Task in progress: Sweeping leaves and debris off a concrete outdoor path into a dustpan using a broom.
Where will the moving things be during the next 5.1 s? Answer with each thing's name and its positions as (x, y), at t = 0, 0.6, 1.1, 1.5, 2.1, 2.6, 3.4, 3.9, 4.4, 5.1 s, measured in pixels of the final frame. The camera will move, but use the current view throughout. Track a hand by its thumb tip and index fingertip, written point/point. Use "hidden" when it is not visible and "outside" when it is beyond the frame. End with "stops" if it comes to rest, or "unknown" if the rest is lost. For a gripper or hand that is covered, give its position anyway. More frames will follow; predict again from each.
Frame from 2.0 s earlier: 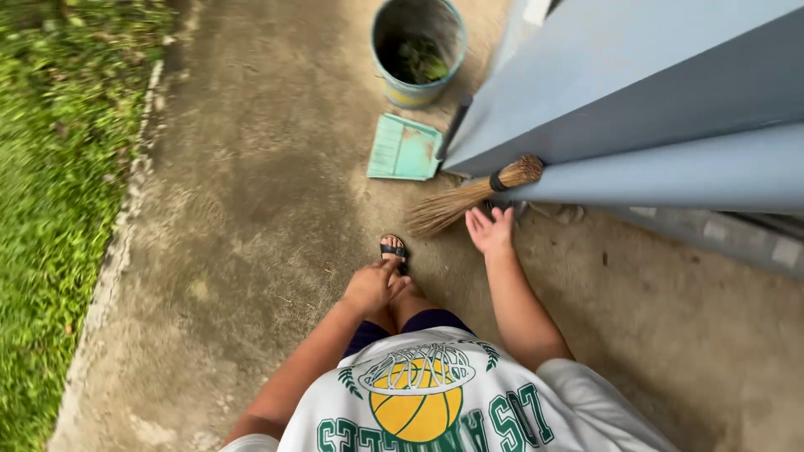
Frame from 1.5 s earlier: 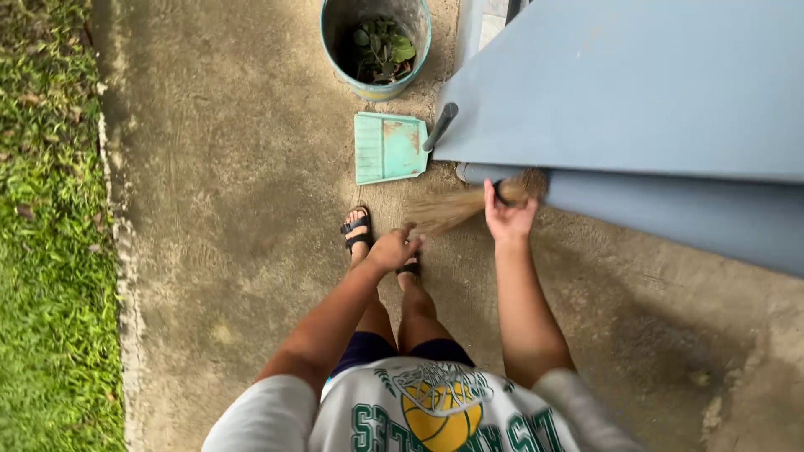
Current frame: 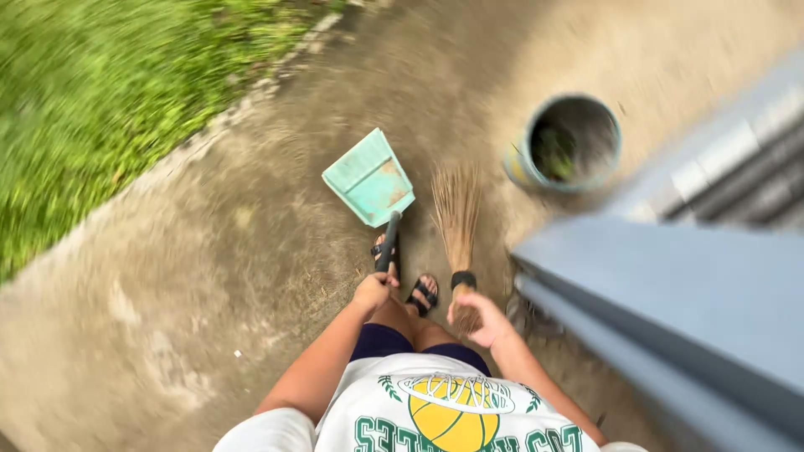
brown stick broom: (459, 245) (317, 122) (176, 78) (168, 21) outside outside outside outside outside outside
mint green dustpan with black handle: (372, 183) (249, 196) (220, 179) (202, 135) (189, 93) (186, 78) (204, 57) (192, 47) (223, 16) (226, 4)
left hand: (390, 288)/(397, 284) (280, 254)/(275, 233) (230, 202)/(224, 200) (188, 127)/(189, 123) (170, 60)/(173, 57) (152, 43)/(155, 41) (137, 28)/(143, 27) outside outside outside
right hand: (463, 293)/(459, 291) (327, 169)/(333, 170) (181, 93)/(185, 113) (173, 9)/(177, 27) outside outside outside outside outside outside

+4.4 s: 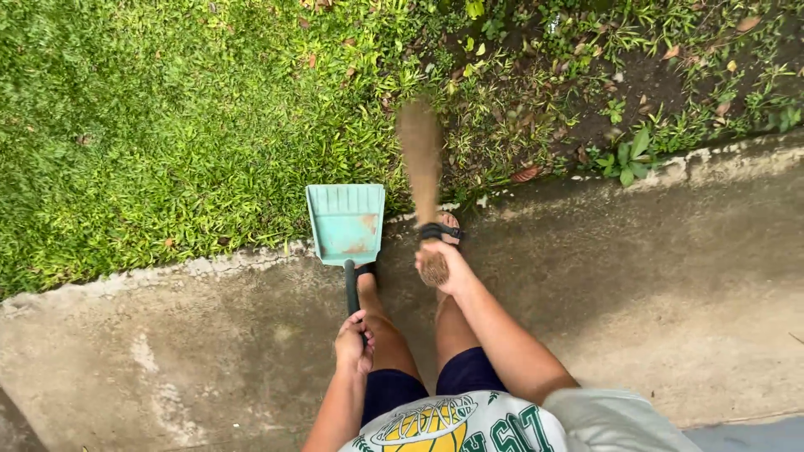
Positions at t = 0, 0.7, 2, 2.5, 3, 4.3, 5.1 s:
brown stick broom: (425, 186) (447, 186) (504, 175) (544, 133) (530, 185) (455, 211) (406, 156)
mint green dustpan with black handle: (347, 226) (360, 218) (388, 205) (382, 203) (389, 197) (381, 210) (348, 218)
left hand: (363, 322)/(363, 311) (382, 313)/(380, 301) (397, 301)/(397, 290) (393, 300)/(392, 290) (395, 294)/(395, 283) (393, 303)/(392, 292) (376, 314)/(374, 304)
right hand: (428, 245)/(424, 245) (468, 238)/(464, 239) (494, 239)/(488, 239) (525, 185)/(523, 181) (546, 224)/(535, 230) (477, 245)/(471, 248) (431, 188)/(425, 194)

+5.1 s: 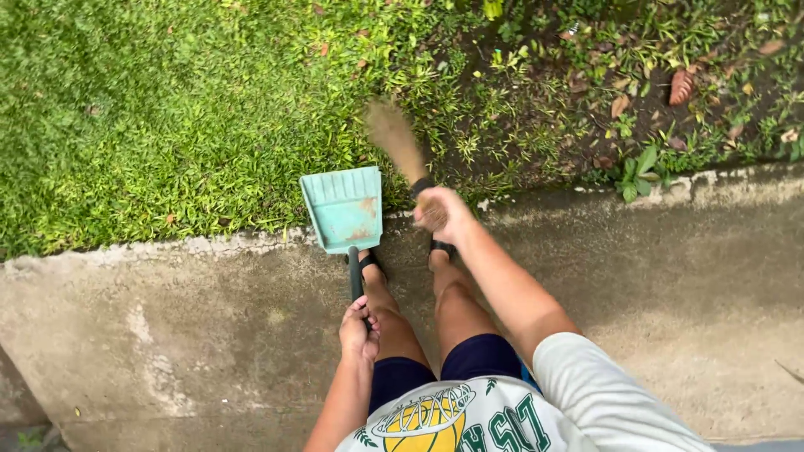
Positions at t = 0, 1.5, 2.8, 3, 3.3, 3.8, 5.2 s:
brown stick broom: (406, 156) (476, 113) (304, 31) (253, 10) (319, 4) outside (525, 96)
mint green dustpan with black handle: (344, 212) (334, 169) (284, 102) (314, 90) (294, 86) (303, 74) (363, 80)
left hand: (365, 309)/(364, 299) (357, 271)/(354, 259) (279, 192)/(284, 185) (282, 188)/(288, 180) (279, 178)/(286, 170) (283, 155)/(288, 148) (324, 144)/(328, 137)
right hand: (428, 190)/(422, 195) (429, 172)/(425, 176) (284, 83)/(281, 88) (266, 72)/(265, 78) (297, 55)/(295, 61) (390, 33)/(383, 37) (512, 136)/(502, 136)

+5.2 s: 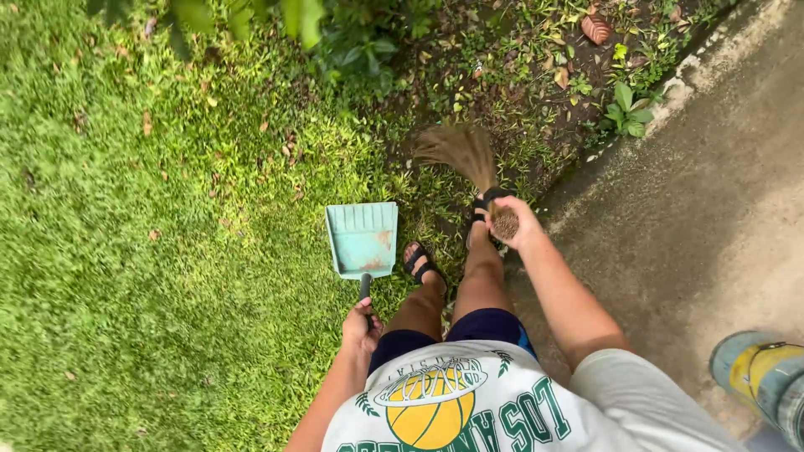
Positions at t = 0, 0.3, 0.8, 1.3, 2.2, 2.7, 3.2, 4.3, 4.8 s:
brown stick broom: (479, 172) (463, 156) (517, 83) (545, 57) (600, 77) (677, 51) (652, 106) (665, 132) outside
mint green dustpan with black handle: (363, 242) (386, 214) (430, 174) (445, 168) (462, 155) (468, 151) (491, 128) (545, 75) (564, 48)
left hand: (370, 307)/(369, 299) (393, 280)/(392, 272) (430, 257)/(427, 249) (440, 243)/(438, 237) (458, 226)/(455, 220) (462, 226)/(461, 220) (478, 203)/(475, 196) (504, 141)/(505, 134) (520, 113)/(520, 109)
right hand: (494, 204)/(487, 209) (476, 214)/(472, 213) (503, 137)/(504, 138) (560, 90)/(552, 99) (606, 137)/(596, 144) (641, 112)/(637, 116) (667, 142)/(654, 153) (683, 172)/(668, 181) (727, 44)/(720, 51)

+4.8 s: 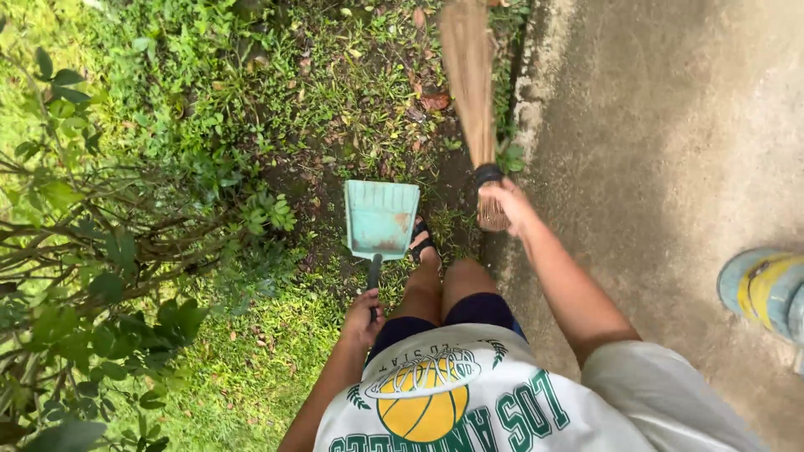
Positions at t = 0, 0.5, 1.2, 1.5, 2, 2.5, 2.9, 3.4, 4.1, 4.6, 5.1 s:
brown stick broom: (479, 119) (407, 125) (341, 139) (344, 141) (350, 101) (339, 58) (299, 93) (317, 90) (343, 151) (377, 148) (420, 112)
mint green dustpan with black handle: (381, 222) (409, 197) (391, 173) (387, 169) (384, 162) (374, 164) (384, 169) (381, 150) (394, 161) (429, 148) (450, 154)
left hand: (377, 301)/(377, 292) (409, 284)/(408, 273) (423, 260)/(421, 249) (420, 260)/(415, 251) (414, 255)/(411, 245) (409, 250)/(406, 239) (408, 248)/(406, 239) (411, 248)/(408, 237) (421, 246)/(419, 237) (455, 237)/(453, 228) (473, 240)/(471, 229)
right hand: (481, 192)/(484, 188) (430, 156)/(430, 164) (380, 157)/(380, 166) (378, 208)/(377, 214) (365, 158)/(367, 165) (353, 89)/(354, 100) (339, 118)/(341, 125) (339, 142)/(341, 149) (390, 169)/(389, 176) (425, 179)/(426, 187) (452, 144)/(452, 148)

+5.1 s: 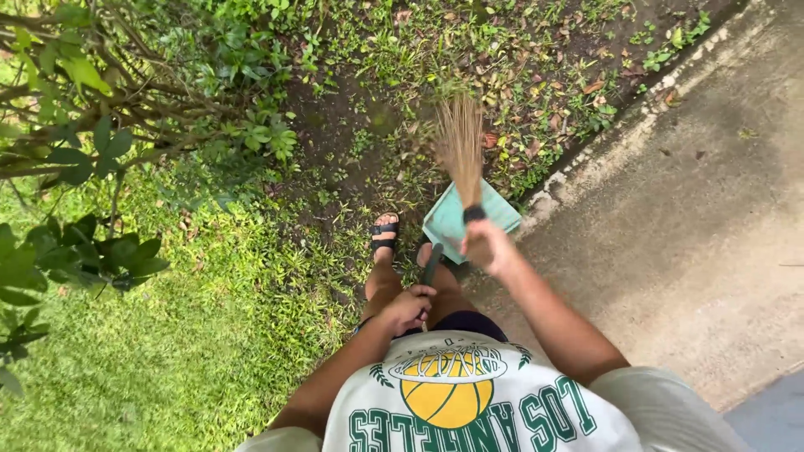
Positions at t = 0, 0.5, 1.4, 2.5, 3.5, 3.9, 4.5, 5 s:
brown stick broom: (467, 178) (467, 194) (498, 158) (596, 174) (599, 151) (533, 210) (602, 129) (629, 116)
mint green dustpan with black handle: (464, 223) (467, 232) (463, 218) (498, 116) (569, 57) (559, 64) (556, 47) (559, 51)
left hand: (431, 308)/(436, 295) (431, 313)/(438, 302) (420, 306)/(426, 294) (428, 199)/(434, 189) (471, 88)/(478, 84) (470, 86)/(477, 80) (468, 69)/(475, 65) (472, 63)/(479, 61)
right hand: (473, 225)/(470, 227) (486, 225)/(481, 225) (493, 204)/(488, 207) (570, 232)/(563, 231) (569, 179)/(555, 171) (517, 221)/(508, 212) (560, 152)/(548, 140) (580, 164)/(565, 157)

